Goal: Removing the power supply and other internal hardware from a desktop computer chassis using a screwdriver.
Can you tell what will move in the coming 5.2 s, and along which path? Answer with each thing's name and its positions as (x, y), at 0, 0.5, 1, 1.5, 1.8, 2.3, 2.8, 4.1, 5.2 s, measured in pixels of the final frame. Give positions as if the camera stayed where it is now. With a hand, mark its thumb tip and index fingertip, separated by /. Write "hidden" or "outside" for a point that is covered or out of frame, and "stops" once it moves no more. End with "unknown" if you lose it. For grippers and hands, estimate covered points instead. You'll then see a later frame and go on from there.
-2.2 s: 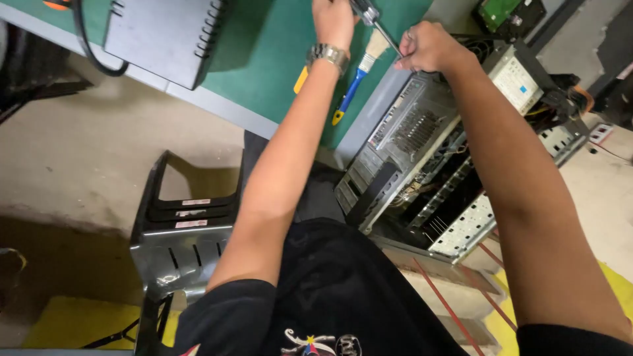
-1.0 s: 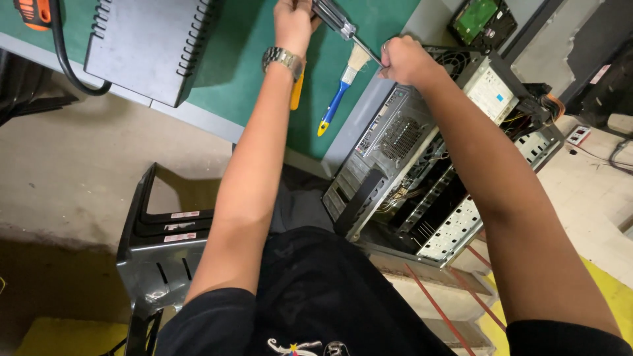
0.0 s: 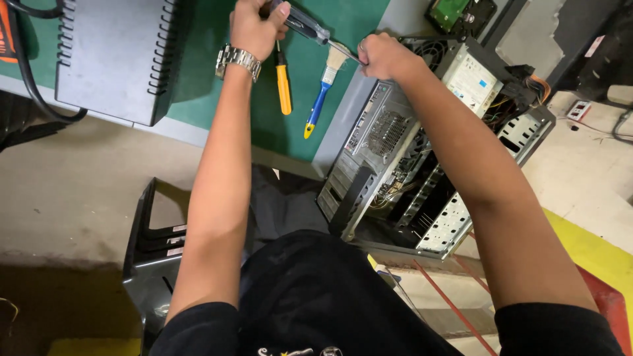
black-handled screwdriver: (324, 38) (326, 37) (334, 33) (328, 38) (326, 36) (327, 39) (334, 23) (331, 31) (437, 215)
left hand: (286, 4)/(282, 15) (292, 1)/outside outside outside outside outside outside outside (352, 16)/outside
right hand: (361, 75)/(368, 68) (359, 69)/(367, 66) (352, 61)/(357, 58) (350, 70)/(356, 56) (355, 60)/(353, 62) (355, 66)/(353, 63) (356, 68)/(355, 46) (350, 59)/(354, 62) (416, 224)/(411, 235)

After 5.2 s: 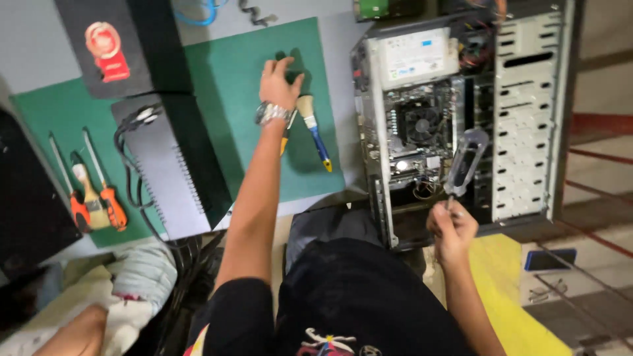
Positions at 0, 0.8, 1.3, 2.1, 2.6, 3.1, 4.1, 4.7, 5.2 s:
black-handled screwdriver: (456, 188) (244, 111) (266, 119) (267, 124) stops
power supply with cables: (415, 56) (415, 56) (415, 56) (411, 63) (416, 74) (428, 73) (393, 69) (419, 57) (435, 51)
left hand: (301, 76)/(294, 62) (255, 117)/(242, 112) (297, 126)/(264, 116) (414, 105)/(422, 69) (401, 107)/(412, 48) (412, 100)/(417, 46) (390, 83)/(389, 43) (407, 73)/(411, 27) (438, 79)/(424, 17)
right hand: (438, 207)/(444, 219) (425, 185)/(424, 168) (450, 160)/(452, 140) (436, 68)/(443, 65) (438, 87)/(446, 80) (455, 70)/(487, 12) (432, 54)/(438, 20) (474, 43)/(480, 49) (510, 5)/(500, 21)

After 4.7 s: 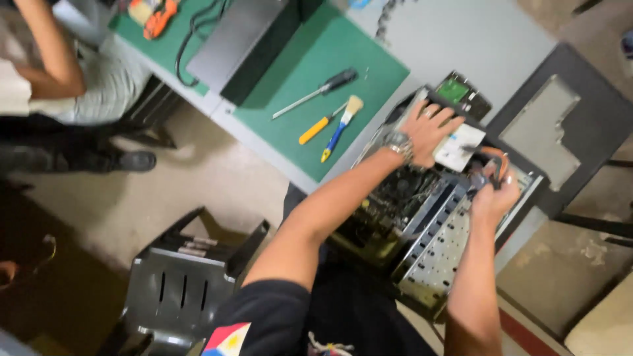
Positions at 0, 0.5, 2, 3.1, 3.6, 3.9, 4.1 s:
power supply with cables: (451, 141) (461, 149) (387, 25) outside (478, 3) (464, 8) (462, 14)
left hand: (433, 149)/(463, 119) (444, 172)/(474, 123) (375, 74)/outside outside (459, 21)/outside (445, 23)/outside (433, 33)/outside
right hand: (485, 164)/(485, 170) (518, 165)/(508, 166) (585, 42)/(571, 35) outside/(554, 8) (565, 65)/(536, 71) (529, 65)/(506, 74) (515, 70)/(509, 80)

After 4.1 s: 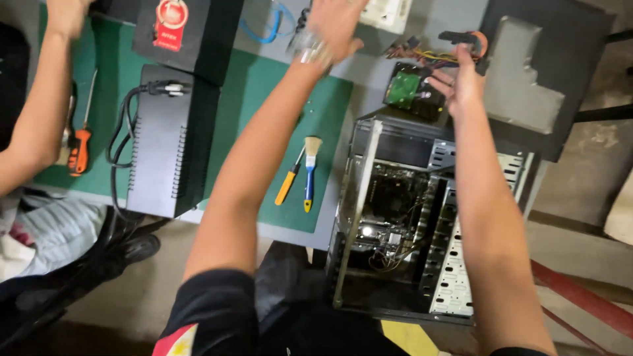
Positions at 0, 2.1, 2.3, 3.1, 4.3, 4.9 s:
power supply with cables: (381, 12) hidden hidden (381, 28) stops
left hand: (360, 40)/outside (390, 24)/(370, 21) unknown
right hand: (460, 46)/(458, 51) (463, 59)/(481, 47) (465, 53)/(479, 47) (351, 75)/(360, 52) (500, 119)/(509, 111) (539, 354)/outside

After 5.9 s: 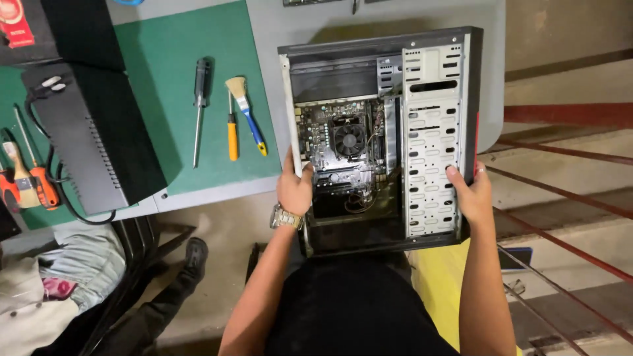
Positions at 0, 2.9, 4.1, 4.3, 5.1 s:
open desktop computer case: (381, 140) outside (472, 138) (447, 117) (429, 120)
left hand: (314, 165)/(295, 145) (387, 172)/(369, 102) (326, 197)/(313, 156) (317, 185)/(304, 151) (358, 164)/(354, 156)
right hand: (450, 165)/(463, 161) outside (526, 186)/(539, 178) (504, 173)/(519, 165) (498, 183)/(528, 170)

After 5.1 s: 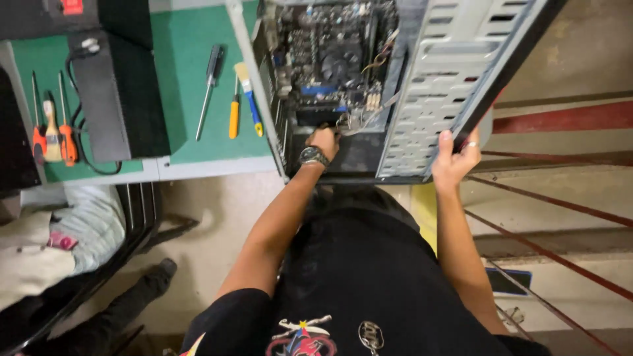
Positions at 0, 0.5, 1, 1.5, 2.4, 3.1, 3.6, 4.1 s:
open desktop computer case: (381, 74) (380, 68) (410, 82) (434, 102) (398, 115) (366, 115) stops
left hand: (338, 144)/(335, 138) (340, 144)/(334, 142) (301, 194)/(294, 193) (257, 25)/(261, 23) (304, 61)/(319, 66) (279, 132)/(275, 123) (287, 232)/(283, 229) (288, 218)/(290, 213)
right hand: (446, 133)/(471, 117) (438, 140)/(464, 125) (442, 155)/(466, 147) (455, 186)/(465, 187) (449, 183)/(469, 180) (437, 127)/(466, 117) (385, 84)/(411, 65) (381, 76)/(406, 62)

